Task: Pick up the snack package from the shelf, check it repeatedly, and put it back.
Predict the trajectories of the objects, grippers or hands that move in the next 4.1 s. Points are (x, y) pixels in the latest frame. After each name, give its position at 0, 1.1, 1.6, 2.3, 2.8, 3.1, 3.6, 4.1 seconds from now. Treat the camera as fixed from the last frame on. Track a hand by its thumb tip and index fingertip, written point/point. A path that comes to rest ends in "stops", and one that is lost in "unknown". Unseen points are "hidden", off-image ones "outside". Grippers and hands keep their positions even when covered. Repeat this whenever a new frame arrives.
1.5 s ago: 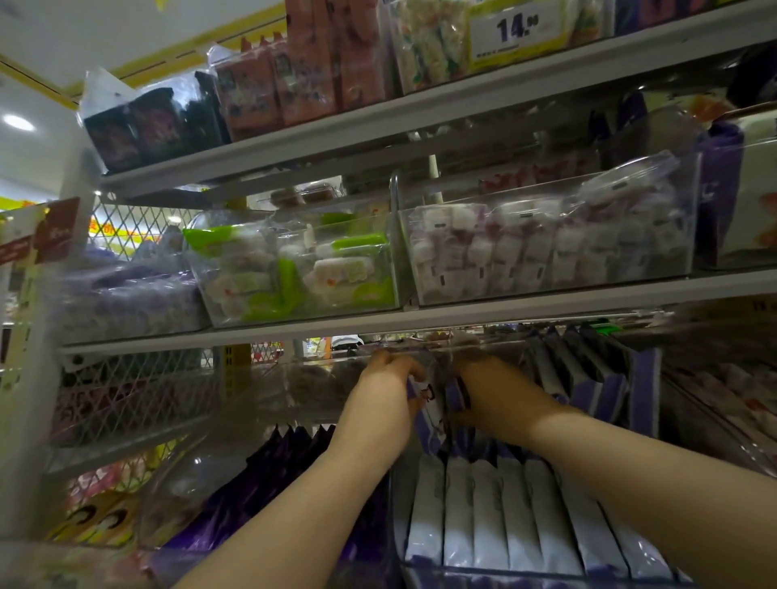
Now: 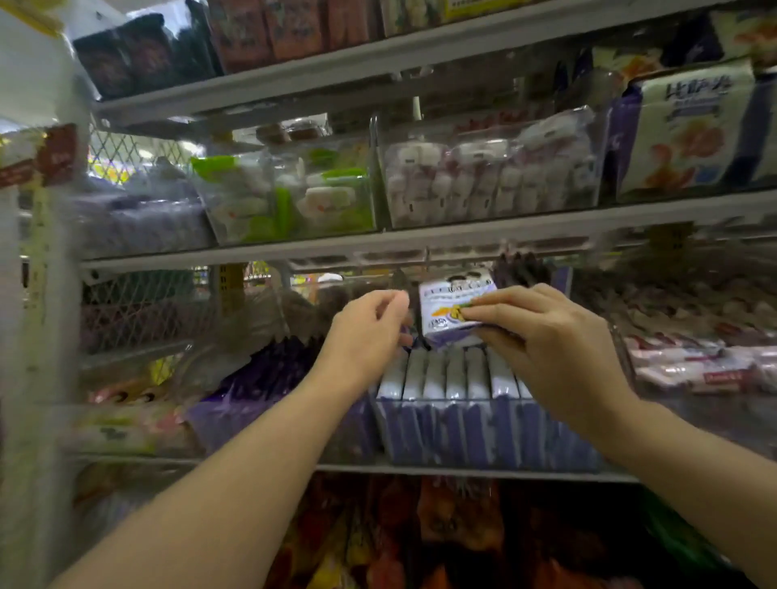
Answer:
white and purple seaweed roll packet: (458, 306) outside outside (327, 586) (329, 580) (315, 571) outside outside
left hand: (403, 290)/(416, 305) (310, 558)/(322, 552) (279, 564)/(301, 565) outside outside/(293, 563) outside/(302, 540) outside outside
right hand: (476, 324)/(466, 313) (348, 541)/(328, 552) (348, 545)/(309, 571) (333, 583)/outside (340, 569)/(317, 583) (328, 557)/(307, 560) (328, 574)/(338, 535) (339, 564)/(337, 569)

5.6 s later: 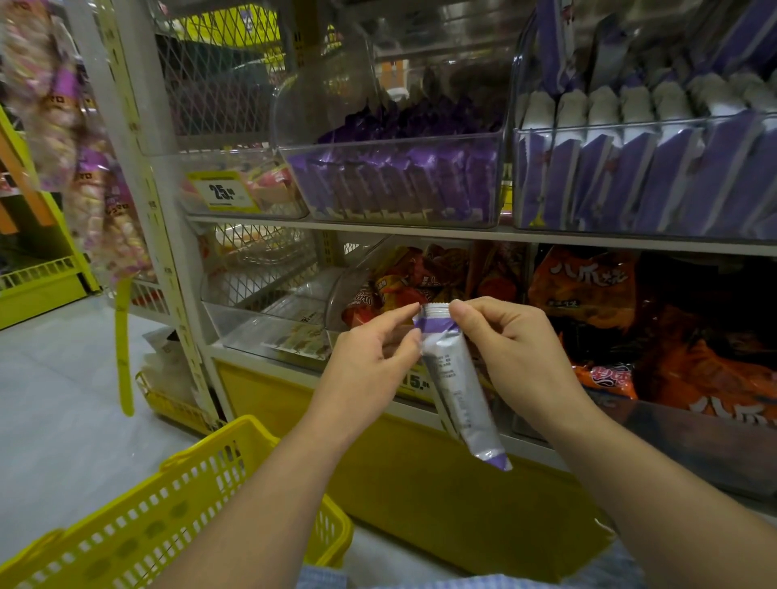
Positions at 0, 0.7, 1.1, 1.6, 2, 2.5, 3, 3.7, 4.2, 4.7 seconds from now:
white and purple seaweed roll packet: (459, 386) (436, 325) (440, 323) (437, 316) (446, 306) outside outside (569, 30) (584, 22) (571, 55)
left hand: (417, 331)/(420, 299) (425, 338)/(399, 276) (439, 372)/(405, 279) (436, 355)/(418, 298) (434, 315)/(409, 252) outside (553, 68)/(568, 20) (564, 39)/outside (554, 9)/outside (529, 25)/outside
right hand: (451, 302)/(431, 319) (435, 341)/(424, 299) (440, 326)/(416, 304) (464, 309)/(429, 299) (446, 375)/(437, 251) outside outside (574, 33)/outside (616, 26)/(611, 2) (641, 49)/(637, 52)

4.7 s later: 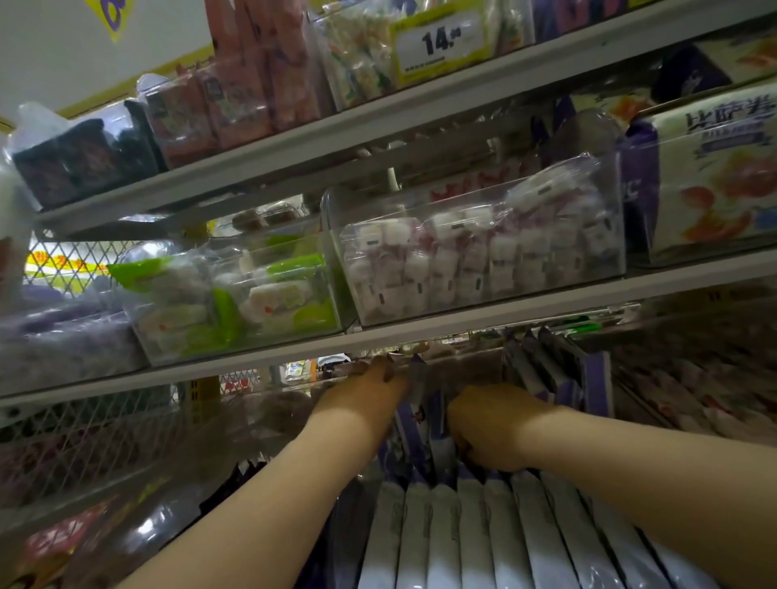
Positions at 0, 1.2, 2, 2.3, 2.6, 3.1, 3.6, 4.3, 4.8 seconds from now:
white and purple seaweed roll packet: (413, 431) hidden (432, 422) stops
white and purple seaweed roll packet: hidden (451, 564) outside outside outside outside outside outside outside
left hand: (369, 413)/(405, 368) (352, 466)/(390, 515) outside outside outside outside outside outside outside
right hand: (465, 434)/(465, 429) (443, 527)/(475, 513) outside outside outside outside outside outside outside

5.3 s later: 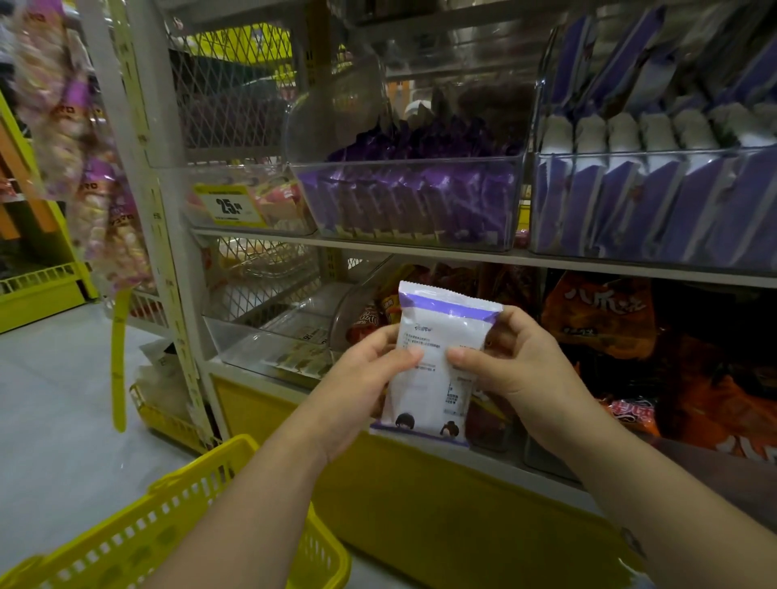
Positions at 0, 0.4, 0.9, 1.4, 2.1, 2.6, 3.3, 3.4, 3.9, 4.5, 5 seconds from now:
white and purple seaweed roll packet: (623, 61) (623, 61) (623, 61) (623, 61) (623, 61) (623, 61) hidden hidden hidden hidden (597, 47)
white and purple seaweed roll packet: (437, 363) (455, 369) (446, 369) (458, 363) (476, 348) (521, 189) outside outside outside outside (699, 14)
left hand: (428, 349)/(434, 330) (416, 336)/(401, 306) (417, 362)/(412, 319) (450, 363)/(422, 287) (487, 399)/(438, 287) (481, 211)/(465, 166) outside outside (678, 10)/outside (593, 49)/(628, 17) (589, 16)/outside
right hand: (444, 355)/(462, 317) (430, 348)/(445, 304) (414, 379)/(415, 325) (436, 338)/(441, 297) (505, 303)/(493, 281) (613, 165)/(587, 156) outside outside outside outside outside

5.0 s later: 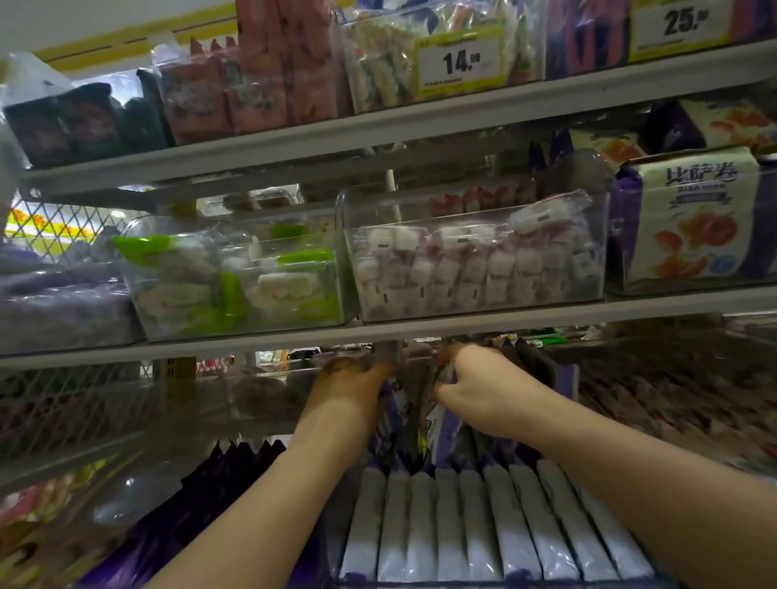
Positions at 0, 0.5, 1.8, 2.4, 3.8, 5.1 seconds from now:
white and purple seaweed roll packet: (444, 415) (425, 421) (446, 421) (446, 421) hidden hidden
white and purple seaweed roll packet: hidden hidden (505, 406) (498, 408) outside outside
left hand: (381, 386)/(398, 352) (377, 402)/(400, 361) (390, 412)/(407, 373) (400, 420)/(419, 372) outside outside
right hand: (433, 383)/(440, 396) (407, 402)/(401, 385) (497, 430)/(477, 391) (487, 414)/(485, 389) outside outside

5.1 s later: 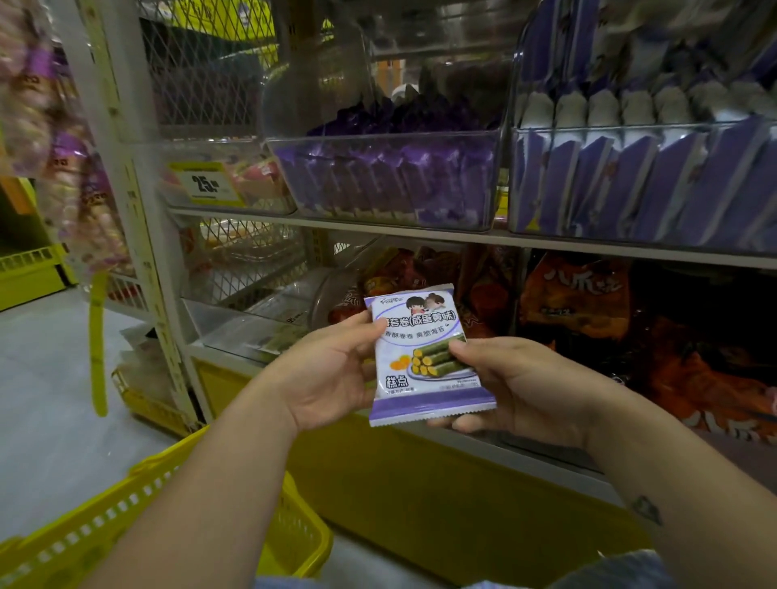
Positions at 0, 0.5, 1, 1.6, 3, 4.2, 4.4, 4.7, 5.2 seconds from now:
white and purple seaweed roll packet: (426, 355) (396, 309) (444, 327) (411, 309) (450, 300) (470, 265) (497, 188) (717, 32) outside
left hand: (391, 326)/(406, 318) (432, 297)/(418, 277) (432, 329)/(440, 290) (364, 288)/(387, 267) (451, 335)/(436, 273) (447, 321)/(423, 221) (469, 227)/(461, 141) (695, 40)/outside outside
right hand: (447, 346)/(414, 369) (428, 320)/(401, 297) (486, 294)/(480, 262) (447, 343)/(444, 258) (463, 299)/(445, 278) (505, 244)/(501, 211) (536, 194)/(556, 141) (710, 115)/outside outside

